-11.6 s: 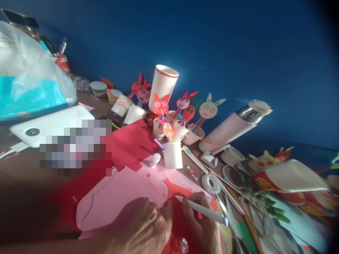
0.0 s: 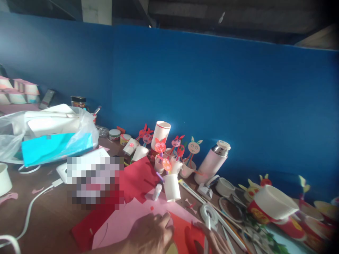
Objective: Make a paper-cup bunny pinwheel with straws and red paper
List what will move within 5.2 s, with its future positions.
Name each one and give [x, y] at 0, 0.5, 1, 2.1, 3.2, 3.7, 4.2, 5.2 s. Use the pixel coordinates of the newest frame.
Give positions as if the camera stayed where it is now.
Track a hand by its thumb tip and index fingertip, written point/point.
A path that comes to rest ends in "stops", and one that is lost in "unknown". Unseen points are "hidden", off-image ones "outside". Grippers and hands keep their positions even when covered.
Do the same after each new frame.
white marker pen: [207, 233] [204, 250] [203, 251] [206, 248] outside outside [222, 248] hidden
orange-red paper sheet with round cutout: [185, 238] [185, 238] [185, 238] [185, 238] [185, 238] outside [207, 172] [210, 223]
left hand: [171, 242]/[169, 237] [167, 229]/[166, 236] [159, 225]/[153, 239] [168, 219]/[168, 219] [176, 217]/[173, 210] [162, 250]/outside [162, 179]/[163, 175] outside/[195, 247]
right hand: [174, 164]/[166, 160] [203, 246]/[196, 227] [203, 253]/[196, 224] [205, 253]/[200, 223] outside/[195, 228] outside/[186, 240] [224, 235]/[211, 217] unknown

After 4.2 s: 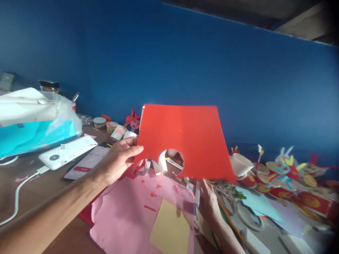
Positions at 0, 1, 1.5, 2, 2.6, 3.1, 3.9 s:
orange-red paper sheet with round cutout: [183, 140] [187, 180] [187, 215] [182, 207] stops
small red paper bunny cutout: hidden hidden hidden hidden [163, 195] [161, 186] [159, 188]
left hand: [146, 149]/[147, 148] [170, 204]/[175, 197] [154, 209]/[161, 204] [159, 189]/[158, 195] [168, 189]/[162, 192] [159, 183]/[157, 182] [159, 185]/[157, 185]

